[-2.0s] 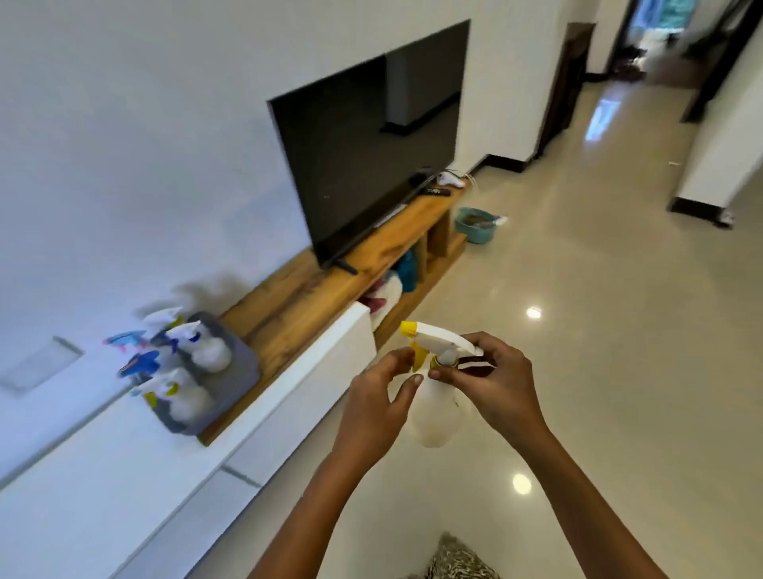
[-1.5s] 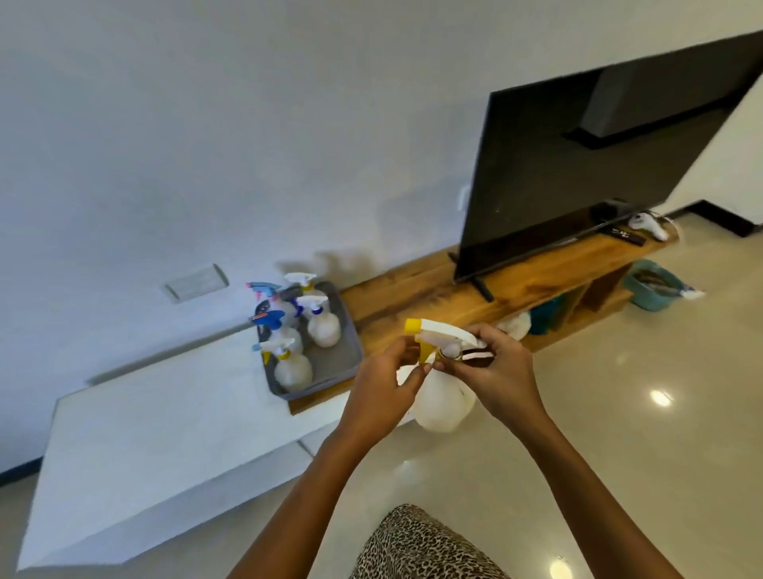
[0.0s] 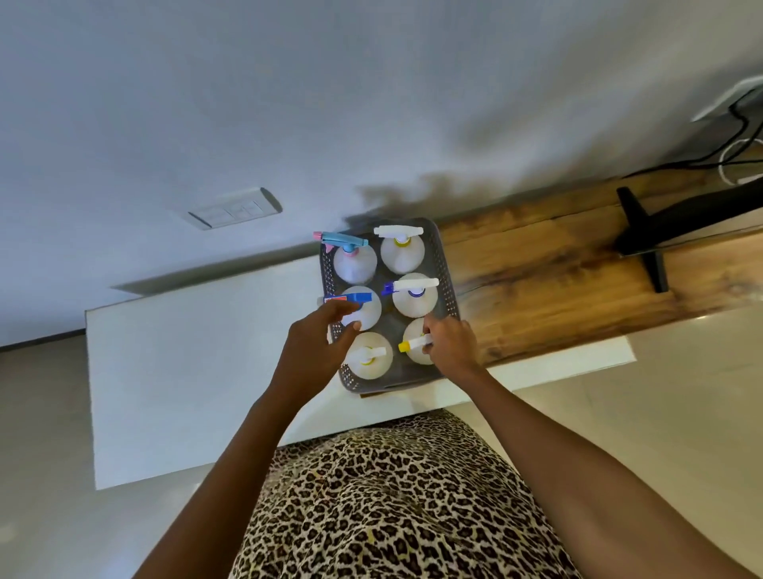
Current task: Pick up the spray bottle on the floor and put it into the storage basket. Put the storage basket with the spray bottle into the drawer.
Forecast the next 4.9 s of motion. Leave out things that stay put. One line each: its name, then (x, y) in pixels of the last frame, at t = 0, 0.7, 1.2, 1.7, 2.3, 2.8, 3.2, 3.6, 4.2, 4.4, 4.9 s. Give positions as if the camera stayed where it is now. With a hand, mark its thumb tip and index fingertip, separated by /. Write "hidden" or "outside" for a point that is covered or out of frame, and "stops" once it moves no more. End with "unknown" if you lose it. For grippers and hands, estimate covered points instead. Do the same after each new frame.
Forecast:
white spray bottle with yellow nozzle: (418, 341) (422, 343) (426, 342) (426, 342) (427, 343) (425, 339) (344, 355) (257, 367) (251, 357) (255, 355) (259, 348)
gray plastic storage basket with spray bottles: (387, 308) (387, 308) (387, 308) (387, 308) (387, 309) (373, 316) (303, 349) (238, 386) stops
left hand: (356, 323)/(356, 303) (350, 327)/(351, 310) (318, 260)/(323, 253) (381, 189)/(374, 212) (391, 201)/(382, 222) (329, 208)/(340, 244) (175, 282)/(206, 318) (61, 384)/(116, 393) (67, 401)/(114, 412) (70, 400)/(121, 404) (78, 407)/(120, 407)
right hand: (424, 343)/(427, 328) (423, 352)/(430, 320) (441, 363)/(445, 371) (421, 376)/(421, 374) (416, 383)/(413, 375) (428, 382)/(423, 379) (372, 391)/(371, 388) (298, 386)/(286, 392) (285, 375)/(287, 371) (286, 375)/(287, 371) (280, 379)/(285, 377)

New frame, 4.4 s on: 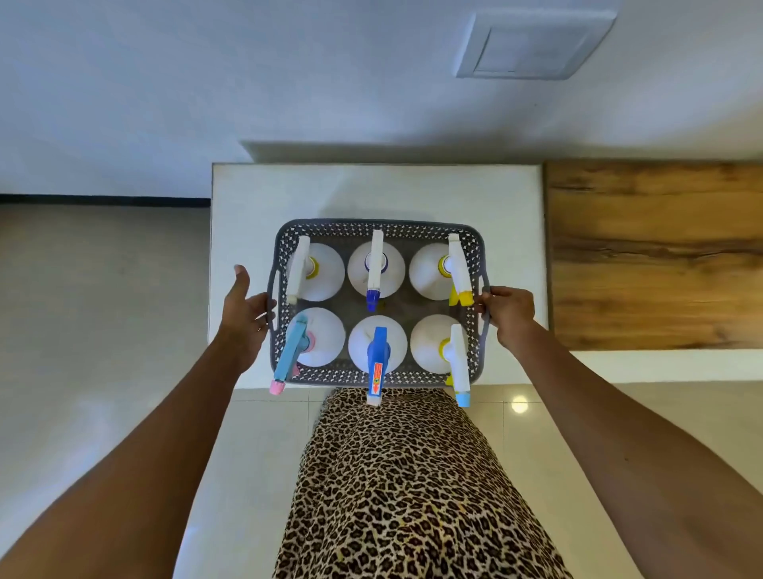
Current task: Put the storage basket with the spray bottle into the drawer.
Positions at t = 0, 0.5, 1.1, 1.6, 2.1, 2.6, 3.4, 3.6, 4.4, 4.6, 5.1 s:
white drawer: hidden hidden hidden (391, 405) (391, 405) (373, 365) (366, 370) (363, 374) (371, 417) (371, 417) (376, 409)
left hand: (242, 265)/(284, 289) (253, 277)/(285, 292) (235, 406)/(275, 406) (286, 501)/(328, 487) (323, 399)/(353, 397) (309, 363)/(341, 358) (307, 385)/(341, 380) (307, 398)/(341, 392) (350, 461)/(344, 450) (353, 458)/(349, 437) (356, 470)/(344, 419)
right hand: (484, 302)/(478, 297) (490, 304)/(487, 303) (493, 395)/(485, 392) (482, 470)/(462, 468) (442, 386)/(413, 389) (435, 357)/(399, 350) (432, 377)/(397, 371) (431, 389)/(396, 382) (380, 461)/(377, 460) (377, 466)/(383, 441) (384, 466)/(396, 425)

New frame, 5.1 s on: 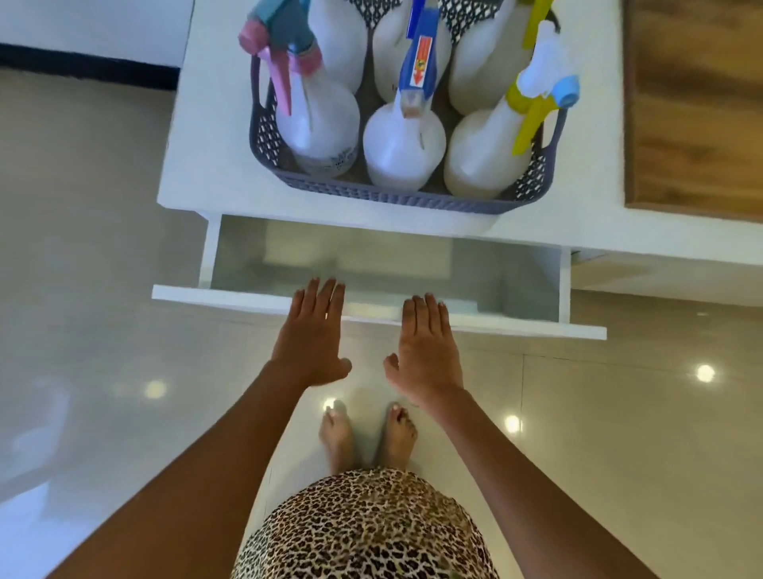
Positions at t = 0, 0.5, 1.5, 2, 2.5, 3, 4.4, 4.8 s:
white spray bottle with yellow nozzle: (495, 62) (495, 62) (495, 62) (495, 62) (495, 62) (496, 66) (469, 335) (449, 316)
gray plastic storage basket with spray bottles: (405, 107) (405, 107) (405, 107) (405, 107) (405, 107) (403, 108) (386, 379) (383, 345)
white drawer: (381, 281) (383, 322) (377, 369) stops
left hand: (347, 356)/(338, 281) (327, 457)/(334, 384) (315, 503)/(322, 440) (230, 193)/(230, 172) (234, 38)/(238, 26) (257, 23)/(267, 36) (246, 353)/(261, 355) (279, 327)/(287, 330)
right hand: (387, 347)/(408, 293) (381, 451)/(404, 388) (384, 498)/(396, 447) (516, 217)/(519, 204) (583, 89)/(562, 102) (560, 91)/(545, 87) (529, 379)/(514, 372) (492, 347)/(483, 348)

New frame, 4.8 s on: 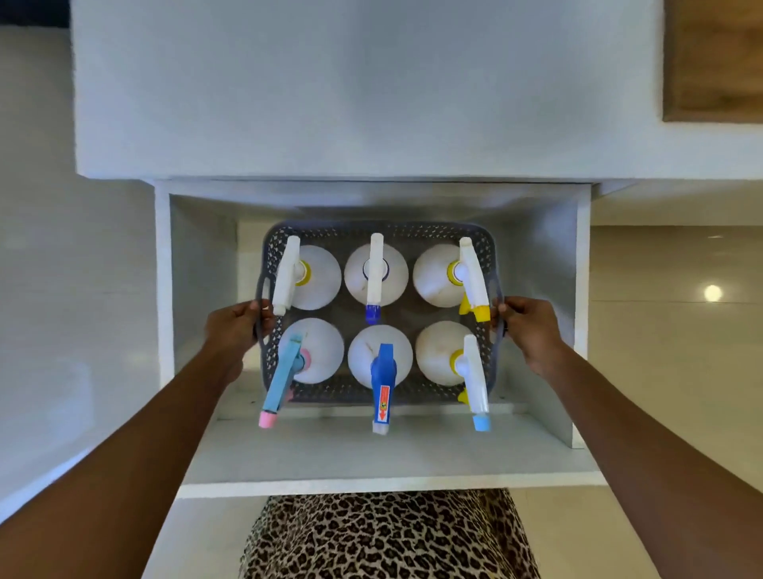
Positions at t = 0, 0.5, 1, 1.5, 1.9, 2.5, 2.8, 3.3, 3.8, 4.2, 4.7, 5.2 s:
white spray bottle with yellow nozzle: (449, 275) (436, 272) (437, 271) (436, 271) (436, 271) (436, 261) (437, 224) hidden hidden hidden hidden hidden
gray plastic storage basket with spray bottles: (379, 313) (377, 303) (378, 299) (377, 304) (377, 304) (377, 293) (378, 255) (379, 215) hidden hidden hidden hidden
white drawer: (376, 346) (376, 346) (376, 346) (376, 346) (376, 346) (372, 323) (374, 300) (375, 254) (372, 218) (368, 204) stops
left hand: (260, 306)/(270, 307) (272, 303)/(280, 301) (278, 308)/(287, 301) (272, 375)/(281, 361) (325, 523)/(309, 470) (334, 534)/(308, 465) (346, 481)/(310, 403) (352, 376)/(315, 290) (350, 300)/(312, 213) (351, 279)/(308, 190) (318, 241)/(302, 157) (303, 207)/(286, 117)
right hand: (500, 305)/(490, 306) (484, 300)/(476, 301) (473, 297)/(469, 301) (492, 352)/(502, 333) (404, 512)/(433, 459) (374, 537)/(416, 461) (371, 480)/(416, 409) (372, 367)/(417, 295) (369, 288)/(413, 214) (374, 271)/(414, 194) (414, 236)/(437, 173) (428, 211)/(442, 110)

